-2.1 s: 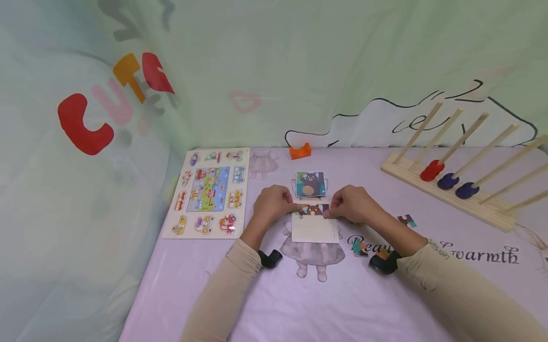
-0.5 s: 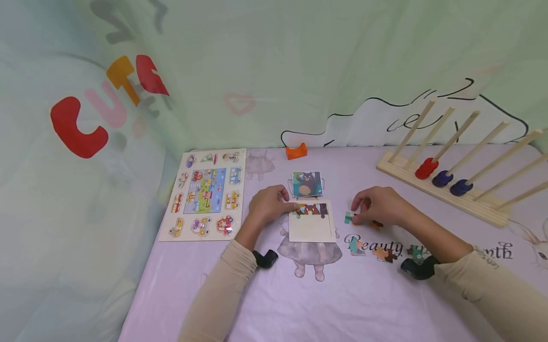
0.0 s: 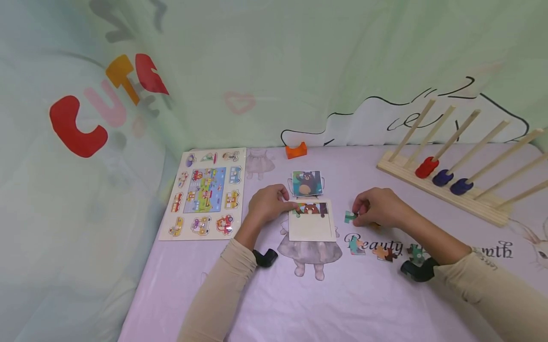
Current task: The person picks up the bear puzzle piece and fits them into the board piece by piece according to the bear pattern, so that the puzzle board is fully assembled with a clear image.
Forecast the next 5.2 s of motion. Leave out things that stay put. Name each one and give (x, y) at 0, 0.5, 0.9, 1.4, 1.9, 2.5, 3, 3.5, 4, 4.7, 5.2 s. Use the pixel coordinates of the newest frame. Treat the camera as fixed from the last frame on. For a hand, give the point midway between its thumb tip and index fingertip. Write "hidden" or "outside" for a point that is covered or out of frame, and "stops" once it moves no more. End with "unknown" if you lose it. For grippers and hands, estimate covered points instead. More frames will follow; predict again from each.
teal and green jigsaw piece: (351, 217) (350, 218) (346, 218) (340, 219) (328, 219) (315, 220) (307, 218) (301, 218) stops
right hand: (365, 219) (364, 216) (361, 215) (354, 216) (344, 216) (330, 215) (325, 214) (319, 215) stops

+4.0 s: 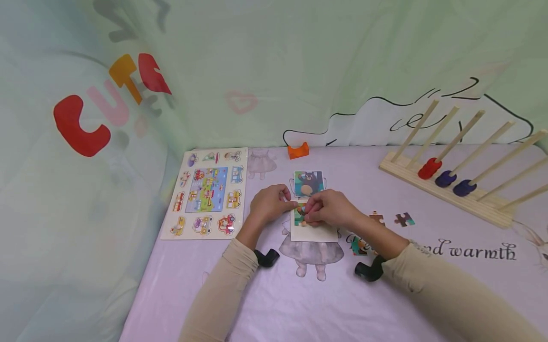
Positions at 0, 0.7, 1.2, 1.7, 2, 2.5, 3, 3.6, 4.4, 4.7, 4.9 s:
right hand: (318, 216) (319, 216) (319, 213) (318, 214) (319, 214) (319, 214) (319, 215) (320, 216) (336, 213) (350, 208) (357, 207)

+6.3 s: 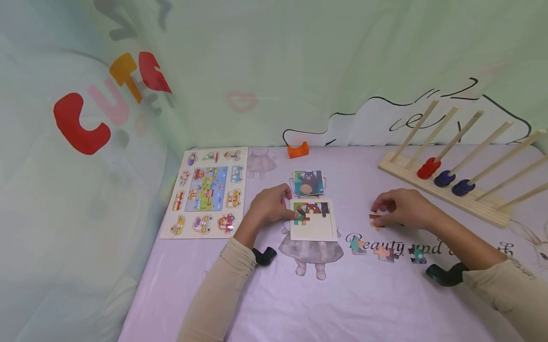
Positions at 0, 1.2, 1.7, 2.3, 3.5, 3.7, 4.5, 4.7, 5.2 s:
brown bear-belly jigsaw piece: (376, 219) (376, 219) (376, 221) (368, 223) (329, 221) (324, 220) (312, 219) stops
right hand: (384, 217) (387, 218) (385, 216) (376, 215) (340, 212) (337, 213) (327, 211) stops

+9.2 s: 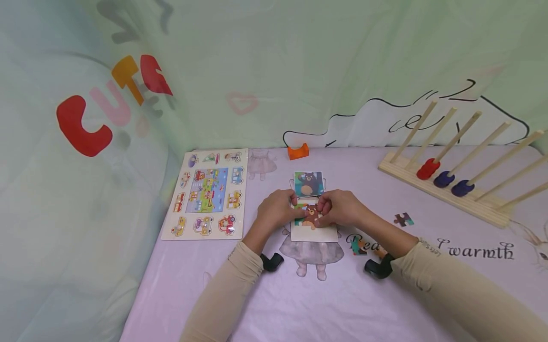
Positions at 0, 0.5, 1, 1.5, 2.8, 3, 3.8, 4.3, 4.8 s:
dark brown and teal jigsaw piece: (403, 219) (403, 219) (403, 219) (403, 219) (403, 219) (402, 220) (402, 218) (402, 217) (392, 216)
right hand: (330, 218) (330, 218) (330, 218) (338, 214) (406, 213) (408, 215) (409, 219) (409, 218) (401, 213)

